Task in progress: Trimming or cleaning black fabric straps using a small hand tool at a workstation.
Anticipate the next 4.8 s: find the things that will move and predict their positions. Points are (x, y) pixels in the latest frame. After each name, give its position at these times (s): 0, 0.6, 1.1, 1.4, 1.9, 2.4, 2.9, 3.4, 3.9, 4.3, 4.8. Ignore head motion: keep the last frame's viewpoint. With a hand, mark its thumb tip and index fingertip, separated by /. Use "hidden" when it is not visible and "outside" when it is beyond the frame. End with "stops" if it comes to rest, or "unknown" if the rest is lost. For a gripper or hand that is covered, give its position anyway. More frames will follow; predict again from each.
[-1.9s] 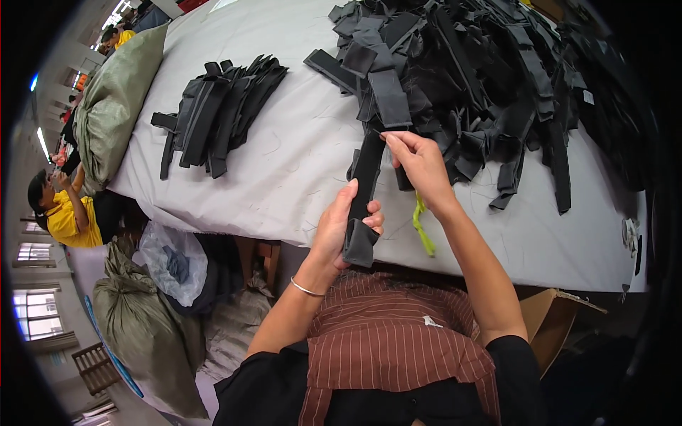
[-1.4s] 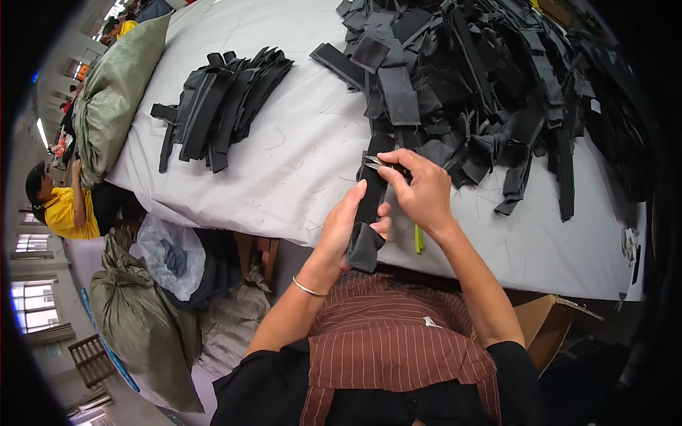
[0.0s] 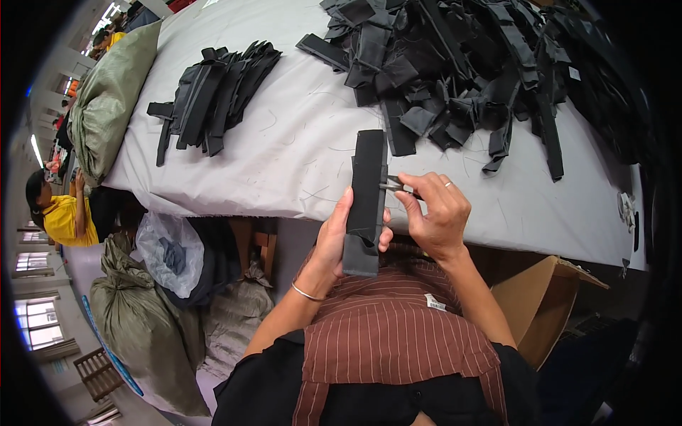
black fabric strap: (367, 198) (377, 205) (409, 187) (384, 183) (380, 178) (374, 186) (367, 184) (356, 172) (361, 167) (364, 175) (369, 182)
thread snips with green ribbon: (401, 185) (412, 174) (450, 144) (427, 160) (393, 200) (420, 191) (406, 200) (404, 209) (373, 225) stops
left hand: (343, 187)/(380, 199) (353, 190)/(387, 205) (397, 238)/(407, 214) (388, 237)/(394, 204) (383, 238)/(388, 207) (378, 236)/(383, 203) (367, 228)/(372, 206) (371, 216)/(369, 194) (370, 219)/(365, 199) (370, 221)/(368, 196) (379, 240)/(378, 198)
right hand: (400, 192)/(404, 179) (411, 180)/(417, 167) (424, 145)/(429, 128) (420, 162)/(424, 146) (393, 203)/(394, 194) (413, 195)/(417, 189) (403, 204)/(406, 197) (397, 216)/(398, 205) (373, 226)/(375, 216) (372, 226)/(372, 218) (365, 244)/(356, 215)

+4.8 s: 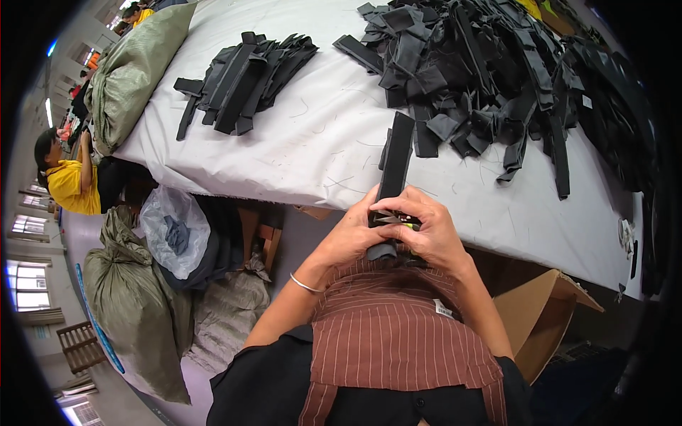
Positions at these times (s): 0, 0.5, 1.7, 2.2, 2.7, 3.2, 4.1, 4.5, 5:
black fabric strap: (394, 176) (393, 176) (402, 193) (398, 177) (401, 183) (401, 191) (400, 181) (405, 176) (403, 167)
thread snips with green ribbon: (395, 219) (410, 212) (420, 183) (475, 170) (430, 191) (430, 196) (426, 183) (450, 169) (424, 213)
left hand: (399, 232)/(400, 193) (398, 223)/(405, 192) (402, 198)/(401, 187) (392, 182)/(392, 179) (391, 186)/(391, 179) (392, 192)/(396, 186) (388, 200)/(394, 186) (390, 197)/(396, 181) (393, 187)/(384, 162)
right hand: (385, 235)/(379, 205) (405, 209)/(401, 198) (419, 179)/(420, 168) (454, 169)/(455, 175) (430, 195)/(431, 184) (430, 199)/(435, 190) (424, 183)/(432, 181) (438, 171)/(444, 165) (433, 208)/(419, 191)

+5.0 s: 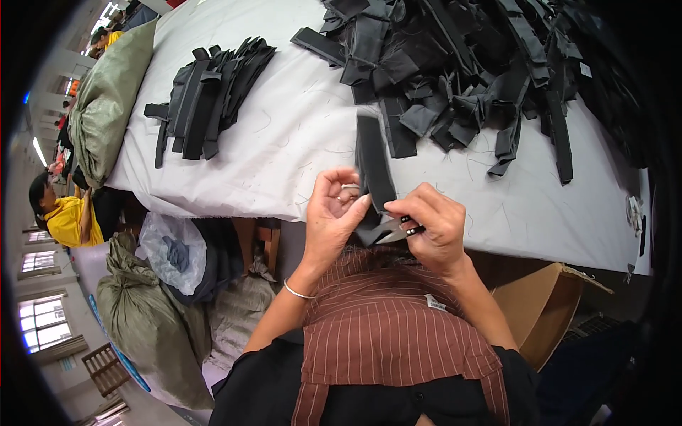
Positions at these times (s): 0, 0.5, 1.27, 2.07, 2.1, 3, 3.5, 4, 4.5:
black fabric strap: (375, 176) (365, 171) (357, 174) (367, 172) (366, 172) (344, 169) (336, 170) (337, 168) (342, 170)
thread snips with green ribbon: (401, 227) (427, 191) (400, 206) (402, 199) (402, 199) (410, 211) (413, 203) (416, 205) (405, 216)
left hand: (367, 199)/(354, 172) (358, 195)/(356, 179) (349, 189)/(343, 186) (370, 204)/(377, 207) (373, 207)/(377, 208) (364, 197)/(350, 202) stops
right hand: (413, 218)/(393, 205) (408, 199)/(414, 183) (386, 223)/(385, 194) (388, 200)/(392, 194) (389, 201)/(392, 194) (406, 219)/(410, 206) (401, 208)/(410, 194) (406, 211)/(413, 202) (403, 219)/(408, 210)

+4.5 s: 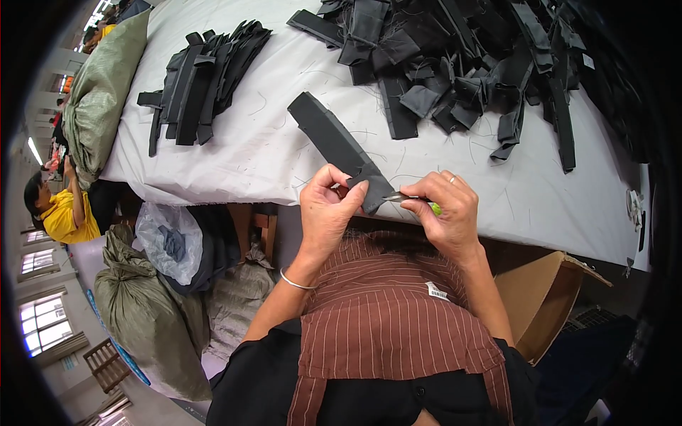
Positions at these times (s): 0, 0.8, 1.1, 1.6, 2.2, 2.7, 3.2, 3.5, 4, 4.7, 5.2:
black fabric strap: (341, 150) (380, 220) (371, 212) (367, 208) (361, 201) (364, 204) (368, 206) (369, 206) (365, 215) (350, 202) (346, 159)
thread snips with green ribbon: (406, 198) (424, 186) (427, 168) (406, 176) (406, 180) (394, 185) (380, 193) (385, 192) (398, 177) (432, 178) (424, 187)
left hand: (364, 183)/(349, 186) (390, 190)/(399, 168) (371, 173)/(388, 168) (361, 164)/(370, 150) (345, 154)/(363, 159) (341, 154)/(363, 158) (346, 153)/(360, 157) (345, 155)/(361, 158) (353, 184)/(381, 175) (345, 223)/(355, 187) (348, 192)/(326, 149)
right hand: (404, 201)/(409, 191) (399, 188)/(400, 187) (414, 176)/(419, 156) (397, 190)/(398, 170) (396, 187)/(398, 168) (388, 193)/(391, 183) (375, 199)/(381, 188) (380, 196)/(384, 183) (376, 184)/(374, 168) (391, 199)/(390, 171) (394, 197)/(388, 182)

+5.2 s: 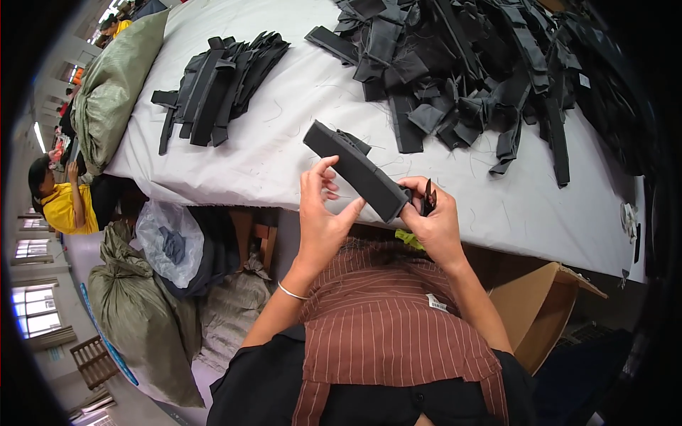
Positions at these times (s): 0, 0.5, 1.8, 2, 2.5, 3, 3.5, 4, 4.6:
black fabric strap: (357, 169) (352, 181) (356, 183) (359, 188) (341, 167) (349, 170) (354, 173) (359, 178) (367, 181)
thread snips with green ribbon: (428, 198) (405, 217) (415, 208) (417, 207) (423, 184) (414, 203) (416, 202) (412, 203) (400, 197)
left hand: (358, 201)/(339, 158) (342, 162)/(347, 163) (335, 169)/(344, 167) (335, 172)/(337, 166) (355, 184)/(326, 149) (367, 193)/(335, 155) (373, 198)/(340, 157) (375, 206)/(341, 163) (385, 213)/(347, 172)
right hand: (400, 207)/(395, 192) (402, 211)/(391, 192) (413, 205)/(402, 183) (414, 205)/(404, 182) (409, 196)/(414, 171) (403, 204)/(405, 197) (406, 200)/(411, 193) (407, 204)/(413, 202) (411, 201)/(416, 203)

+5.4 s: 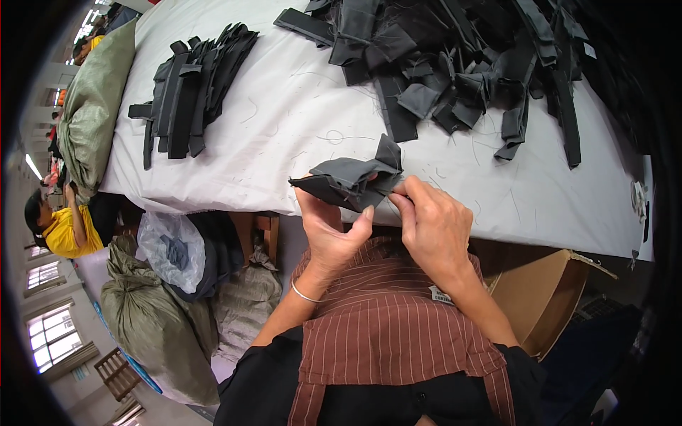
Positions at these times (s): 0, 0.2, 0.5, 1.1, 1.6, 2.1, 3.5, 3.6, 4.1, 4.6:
black fabric strap: (350, 181) (343, 181) (346, 180) (343, 179) (340, 180) (339, 185) (372, 228) (370, 230) (367, 238) (363, 250)
thread snips with green ribbon: (389, 194) (388, 189) (382, 190) (378, 186) (384, 203) (387, 222) (412, 164) (410, 171) (423, 174) (408, 194)
left hand: (373, 212)/(327, 171) (361, 210)/(320, 167) (364, 211)/(320, 167) (369, 212)/(321, 171) (362, 213)/(316, 168) (355, 217)/(312, 167) (382, 211)/(383, 168) (381, 216)/(383, 172) (376, 230)/(387, 187) (372, 240)/(389, 201)
right hand: (396, 197)/(407, 197) (394, 197)/(401, 193) (387, 192)/(393, 189) (384, 188)/(392, 189) (395, 202)/(398, 194) (373, 233)/(369, 211) (409, 164)/(411, 157) (412, 171)/(414, 161) (423, 182)/(422, 172) (415, 198)/(415, 187)

